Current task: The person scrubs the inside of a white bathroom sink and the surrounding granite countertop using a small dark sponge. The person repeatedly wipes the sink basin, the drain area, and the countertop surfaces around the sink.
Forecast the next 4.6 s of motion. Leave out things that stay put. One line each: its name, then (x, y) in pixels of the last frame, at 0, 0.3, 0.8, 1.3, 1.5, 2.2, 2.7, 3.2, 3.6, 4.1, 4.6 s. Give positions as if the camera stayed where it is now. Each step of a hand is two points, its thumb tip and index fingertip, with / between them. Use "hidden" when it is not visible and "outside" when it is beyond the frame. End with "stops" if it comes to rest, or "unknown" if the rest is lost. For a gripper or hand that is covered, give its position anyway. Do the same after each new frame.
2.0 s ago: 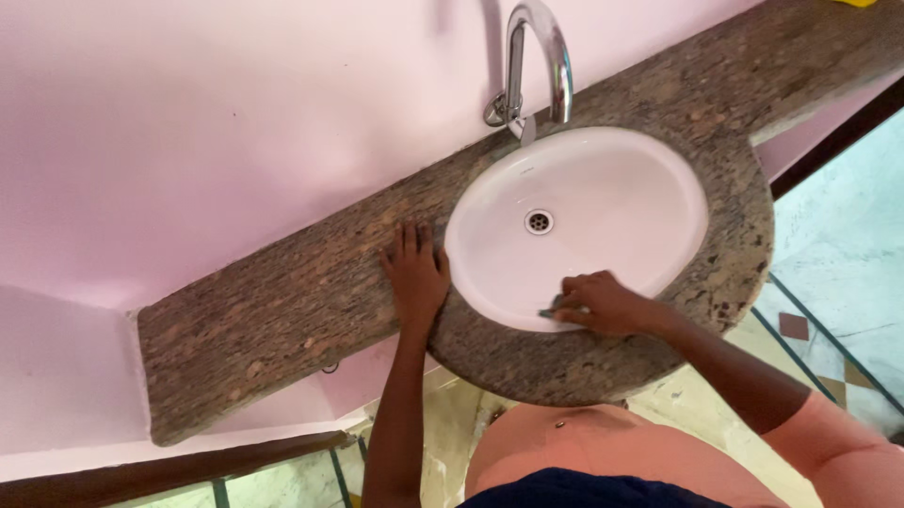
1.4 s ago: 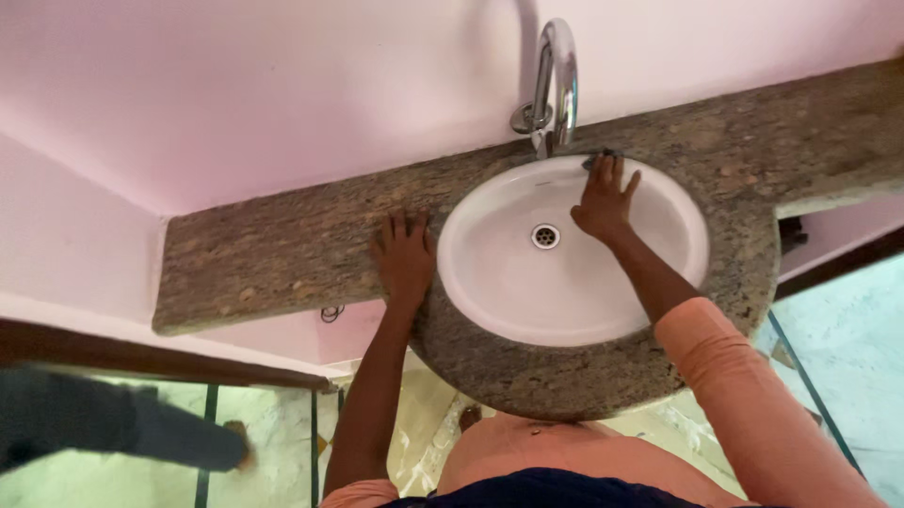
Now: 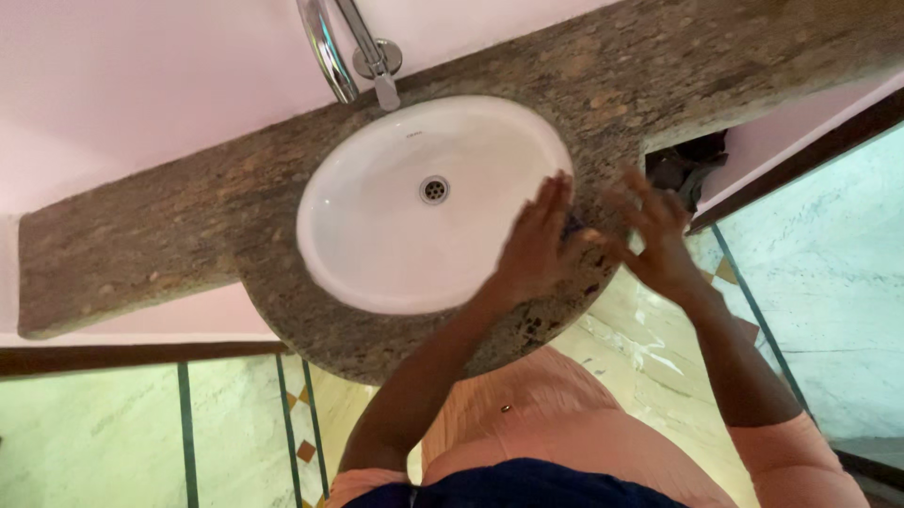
small dark blue sponge: (571, 223) (499, 263) (245, 284) (332, 100) (351, 113) (226, 136) (168, 167) (217, 233) (317, 109) (229, 164) (210, 191)
left hand: (592, 231)/(567, 182) (562, 326)/(535, 262) (302, 273)/(258, 253) (346, 132)/(356, 110) (357, 134)/(363, 113) (278, 165)/(247, 130) (202, 186)/(185, 165) (264, 269)/(229, 231) (367, 161)/(336, 108) (270, 190)/(244, 155) (158, 198)/(142, 175)
right hand: (600, 241)/(604, 193) (583, 185)/(576, 172) (525, 221)/(529, 207) (536, 242)/(541, 234) (530, 248)/(530, 240) (529, 247)/(533, 236) (522, 251)/(523, 240) (534, 245)/(538, 239) (522, 254)/(528, 240) (528, 230)/(533, 223) (227, 221)/(221, 188)

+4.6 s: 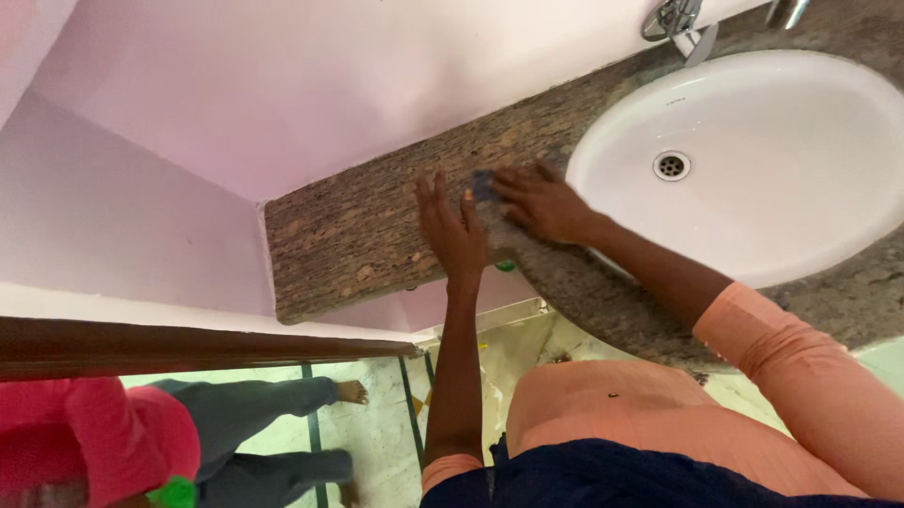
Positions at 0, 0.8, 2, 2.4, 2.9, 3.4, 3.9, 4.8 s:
small dark blue sponge: (484, 185) (498, 168) (836, 73) (553, 146) (783, 47) outside (830, 23) outside
left hand: (469, 192)/(442, 171) (461, 197)/(449, 181) (480, 203)/(467, 188) (486, 203)/(473, 186) (486, 199)/(472, 183) (581, 159)/(543, 135) (625, 159)/(592, 118) (626, 162)/(583, 126)
right hand: (505, 214)/(491, 182) (512, 209)/(504, 166) (809, 96)/(830, 89) (546, 187)/(550, 138) (739, 83)/(771, 40) outside (805, 49)/(845, 20) outside

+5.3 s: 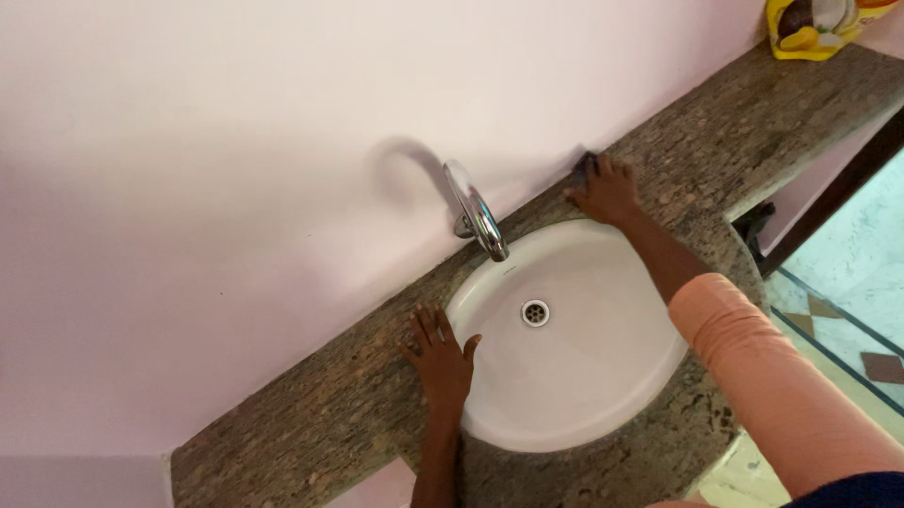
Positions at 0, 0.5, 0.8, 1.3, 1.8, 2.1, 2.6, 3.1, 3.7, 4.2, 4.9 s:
small dark blue sponge: (586, 164) (675, 191) (675, 184) (605, 140) (648, 161) (645, 172) (639, 192) (635, 222) (476, 275) (630, 387) (488, 249)
left hand: (478, 334)/(435, 307) (470, 337)/(426, 309) (474, 334)/(428, 307) (476, 323)/(432, 297) (480, 330)/(434, 303) (476, 332)/(432, 305) (477, 338)/(431, 311) (466, 338)/(429, 309) (468, 338)/(432, 308) (467, 333)/(427, 310) (388, 357)/(364, 345)
right hand: (566, 190)/(596, 158) (632, 218)/(677, 201) (626, 217)/(676, 191) (571, 181)/(602, 166) (609, 195)/(647, 160) (490, 258)/(498, 219) (616, 224)/(650, 191) (608, 265)/(643, 220) (481, 326)/(482, 280) (618, 433)/(658, 432) (496, 272)/(500, 240)

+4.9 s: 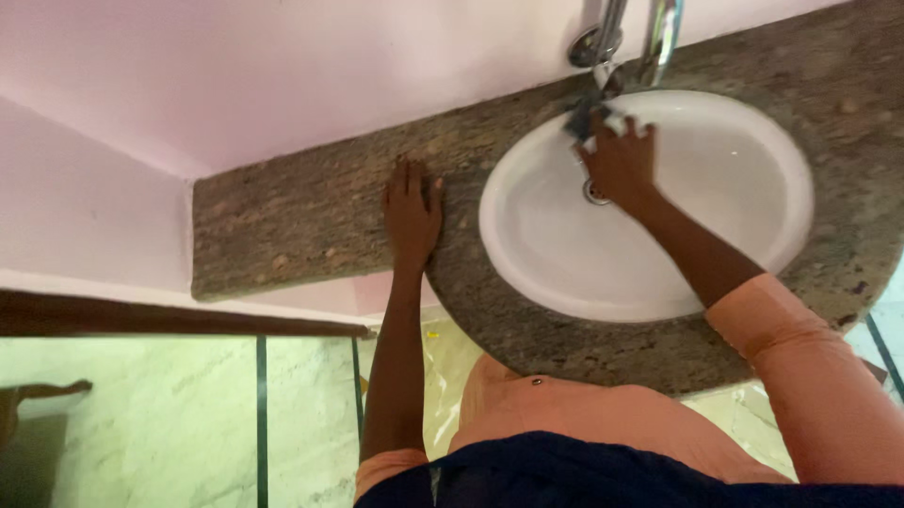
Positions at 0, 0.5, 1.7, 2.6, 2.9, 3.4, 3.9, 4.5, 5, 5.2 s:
small dark blue sponge: (585, 119) (499, 164) (526, 93) (420, 194) (579, 89) (763, 50) (868, 151) (852, 88) (819, 56) (869, 113)
left hand: (437, 183)/(416, 161) (409, 184)/(396, 164) (368, 193)/(369, 185) (387, 196)/(387, 190) (386, 194)/(386, 187) (384, 199)/(381, 194) (396, 206)/(390, 198) stops
right hand: (580, 148)/(602, 115) (498, 203)/(501, 160) (531, 137)/(535, 92) (437, 224)/(427, 189) (580, 123)/(590, 92) (721, 80)/(768, 56) (800, 157)/(867, 152) (762, 99)/(838, 89) (732, 84)/(797, 75) (764, 132)/(811, 177)

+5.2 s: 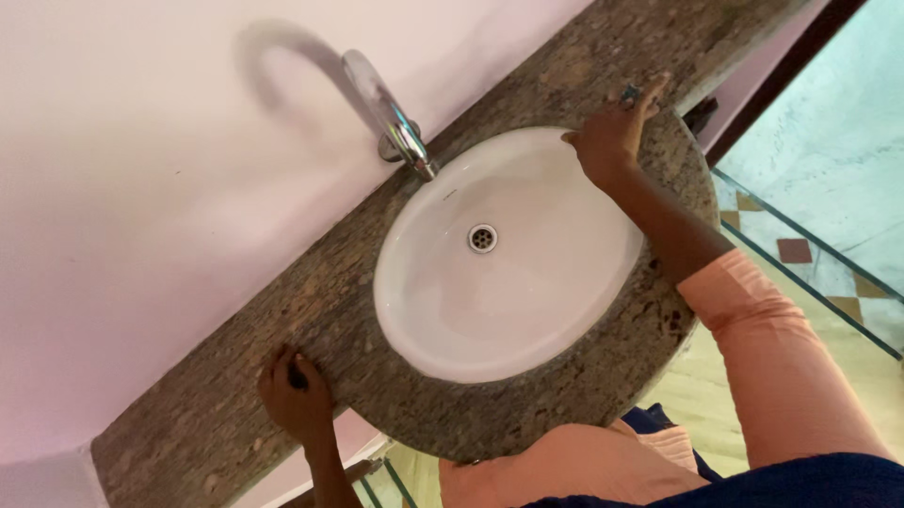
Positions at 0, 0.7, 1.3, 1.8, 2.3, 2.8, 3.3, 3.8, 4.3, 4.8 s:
small dark blue sponge: (630, 96) (599, 66) (331, 219) (308, 375) (259, 278) (314, 380) (257, 283) (310, 366) (329, 358) (329, 378)
left hand: (299, 356)/(291, 348) (306, 358)/(299, 352) (285, 354)/(269, 346) (250, 360)/(244, 347) (247, 362)/(243, 349) (254, 361)/(252, 353) (253, 355)/(248, 345) (253, 353)/(246, 341) (258, 340)/(237, 326) (276, 354)/(243, 333)
right hand: (570, 138)/(622, 157) (560, 101)/(598, 104) (354, 276)/(337, 221) (365, 412)/(319, 383) (288, 307)/(266, 283) (359, 396)/(326, 381) (295, 307)/(264, 286) (354, 396)/(333, 369) (374, 383)/(335, 358) (365, 404)/(330, 384)

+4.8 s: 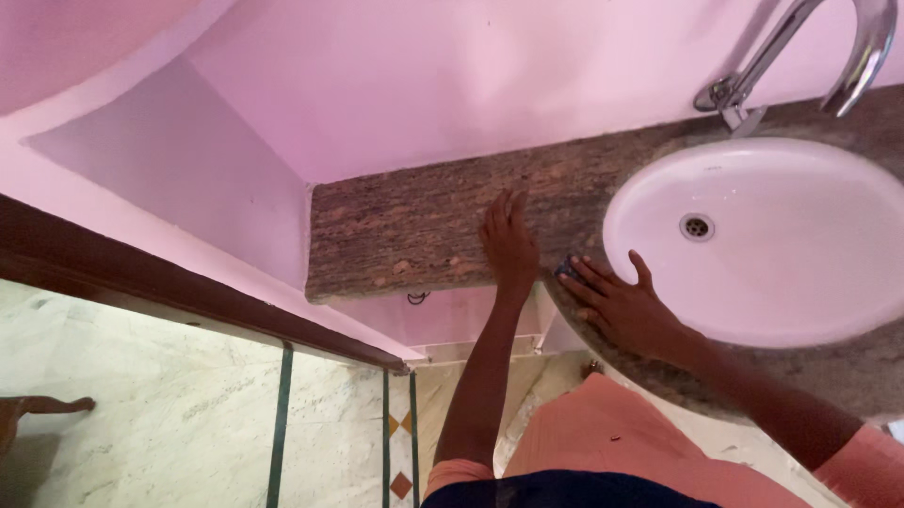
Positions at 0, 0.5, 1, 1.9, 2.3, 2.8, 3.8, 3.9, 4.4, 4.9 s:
small dark blue sponge: (566, 270) (544, 148) (550, 268) (667, 180) (708, 149) (795, 157) outside outside outside outside
left hand: (522, 225)/(523, 190) (522, 225)/(517, 190) (519, 217)/(515, 194) (528, 228)/(527, 214) (528, 232)/(529, 216) (526, 231)/(531, 212) (544, 221)/(547, 206) (545, 218)/(547, 204) (543, 223)/(541, 209) (554, 223)/(550, 209)
right hand: (583, 309)/(565, 275) (538, 184)/(536, 148) (569, 290)/(543, 271) (855, 181)/(864, 150) (713, 209)/(706, 158) (745, 155)/(745, 148) outside outside outside outside

